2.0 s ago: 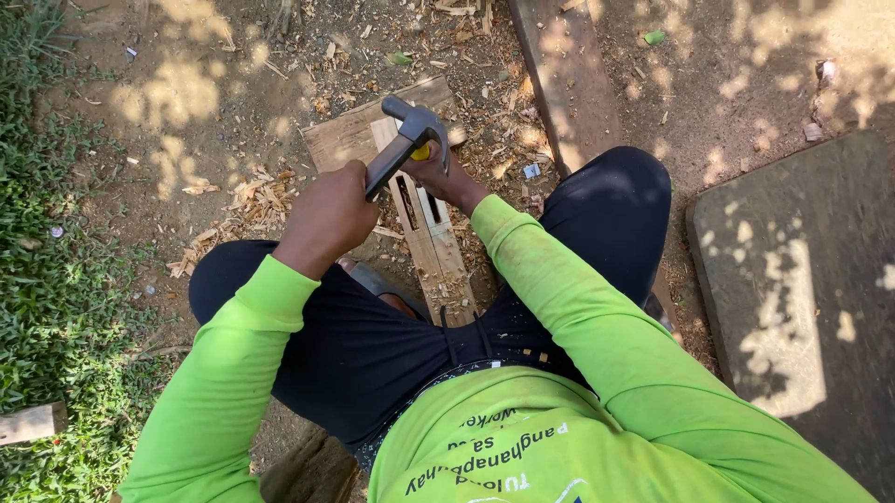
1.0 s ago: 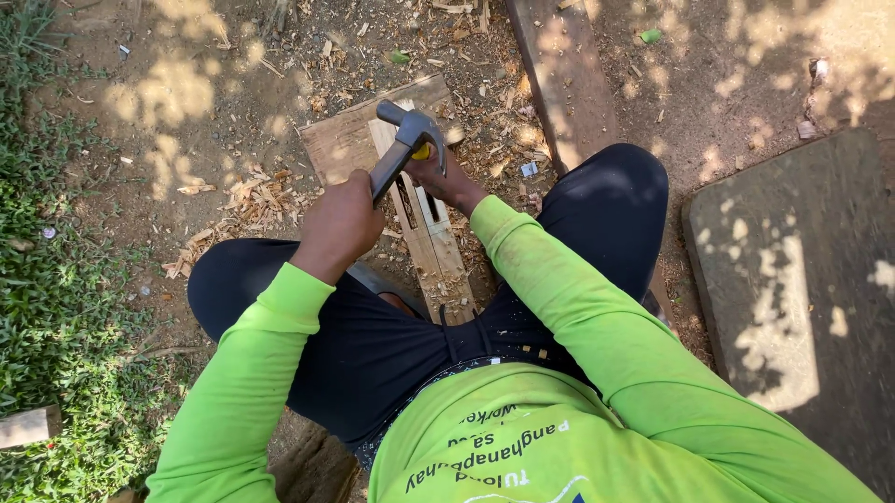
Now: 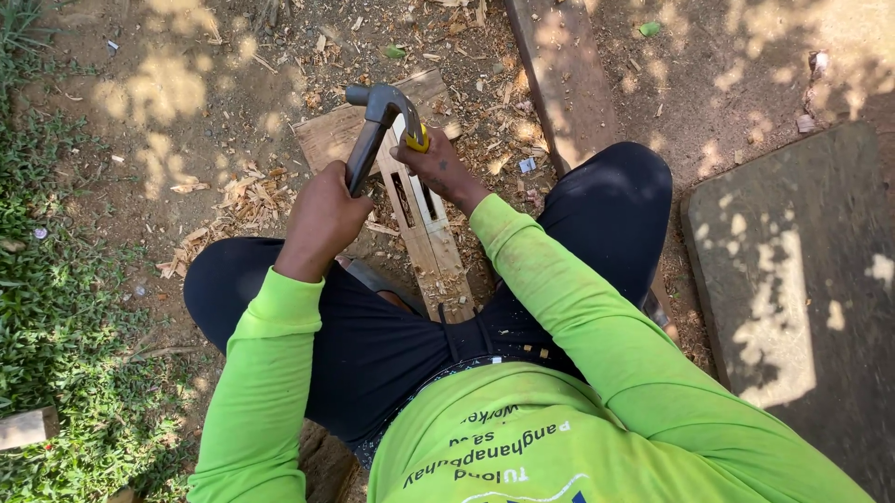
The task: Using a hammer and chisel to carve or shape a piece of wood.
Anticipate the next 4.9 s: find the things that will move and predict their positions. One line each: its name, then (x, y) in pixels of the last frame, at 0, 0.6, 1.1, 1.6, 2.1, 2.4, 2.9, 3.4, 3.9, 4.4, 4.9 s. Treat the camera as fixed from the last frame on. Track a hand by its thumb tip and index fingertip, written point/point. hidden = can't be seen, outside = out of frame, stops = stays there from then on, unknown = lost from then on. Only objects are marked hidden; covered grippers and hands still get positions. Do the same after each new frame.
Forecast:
claw hammer: (365, 148) (385, 154) (382, 140) (368, 130) (364, 118) (380, 152) (376, 142) (369, 130) (377, 140) (379, 158) (379, 159)
left hand: (364, 202)/(348, 189) (374, 207)/(357, 190) (379, 200)/(356, 185) (365, 194)/(342, 178) (362, 183)/(344, 167) (356, 196)/(346, 181) (353, 194)/(343, 178) (359, 181)/(344, 166) (361, 194)/(350, 180) (357, 201)/(346, 186) (372, 211)/(359, 197)
right hand: (390, 150)/(408, 155) (397, 151)/(399, 137) (391, 151)/(400, 154) (390, 149)/(399, 151) (388, 151)/(404, 156) (392, 152)/(401, 148) (389, 154)/(401, 158) (388, 155)/(398, 157) (389, 155)/(398, 152) (394, 156)/(396, 146) (394, 153)/(397, 154)

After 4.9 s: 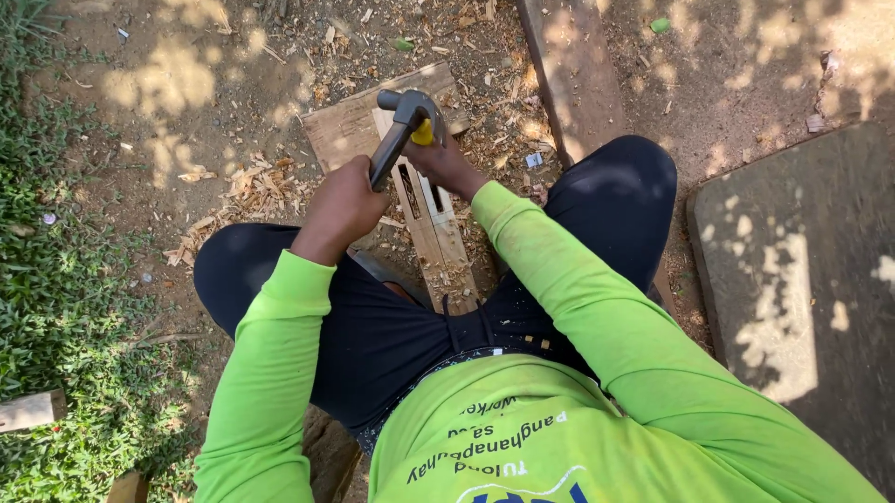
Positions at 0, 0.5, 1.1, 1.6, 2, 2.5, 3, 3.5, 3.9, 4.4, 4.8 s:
claw hammer: (389, 148) (355, 135) (355, 130) (358, 133) (373, 134) (391, 137) (386, 125) (394, 138) (394, 140) (393, 141) (363, 83)
yellow-handled chisel: (422, 138) (423, 138) (431, 121) (423, 128) (418, 129) (423, 133) (420, 131) (424, 130) (424, 130) (425, 130) (419, 124)
left hand: (381, 199)/(368, 186) (358, 191)/(343, 177) (360, 186)/(342, 173) (361, 188)/(344, 179) (368, 186)/(352, 174) (381, 188)/(365, 172) (379, 178)/(361, 161) (372, 187)/(361, 170) (372, 183)/(360, 171) (372, 178)/(359, 164) (360, 150)/(343, 132)
right hand: (403, 142)/(406, 144) (396, 147)/(413, 153) (400, 122)/(414, 129) (396, 132)/(408, 135) (396, 136)/(413, 138) (401, 136)/(400, 125) (398, 138)/(402, 130) (399, 136)/(405, 136) (395, 137)/(403, 130) (395, 135)/(404, 136) (394, 138)/(404, 141)

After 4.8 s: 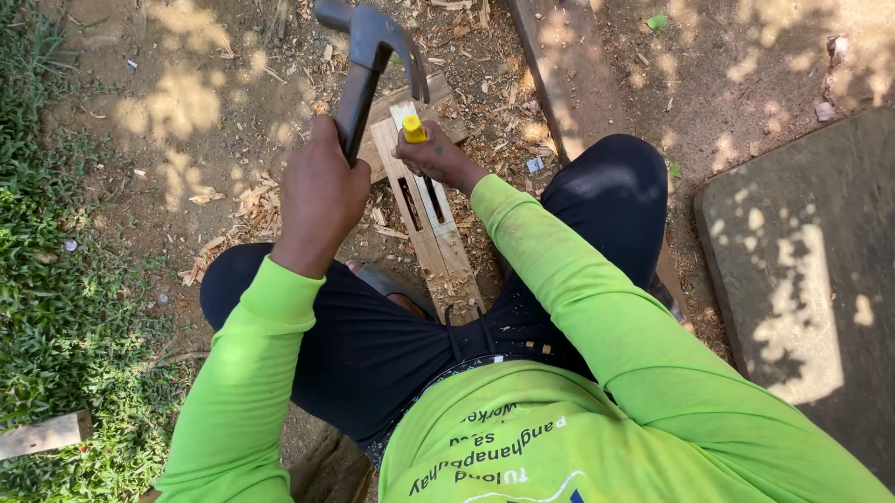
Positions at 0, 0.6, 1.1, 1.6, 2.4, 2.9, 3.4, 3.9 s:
claw hammer: (355, 101) (387, 152) (383, 148) (383, 149) (382, 155) (381, 153) (367, 151) (344, 148)
yellow-handled chisel: (415, 136) (417, 142) (418, 139) (418, 140) (418, 142) (418, 147) (417, 144) (421, 157)
left hand: (355, 166)/(338, 149) (363, 186)/(356, 175) (360, 190)/(356, 180) (361, 190)/(355, 179) (360, 196)/(353, 184) (359, 194)/(353, 179) (369, 205)/(355, 196) (352, 198)/(337, 190)
right hand: (391, 150)/(402, 153) (394, 148)/(404, 148) (393, 144)/(399, 138) (394, 141)/(398, 122) (397, 147)/(403, 143) (396, 165)/(388, 162) (392, 153)/(408, 159) (393, 160)/(410, 170)

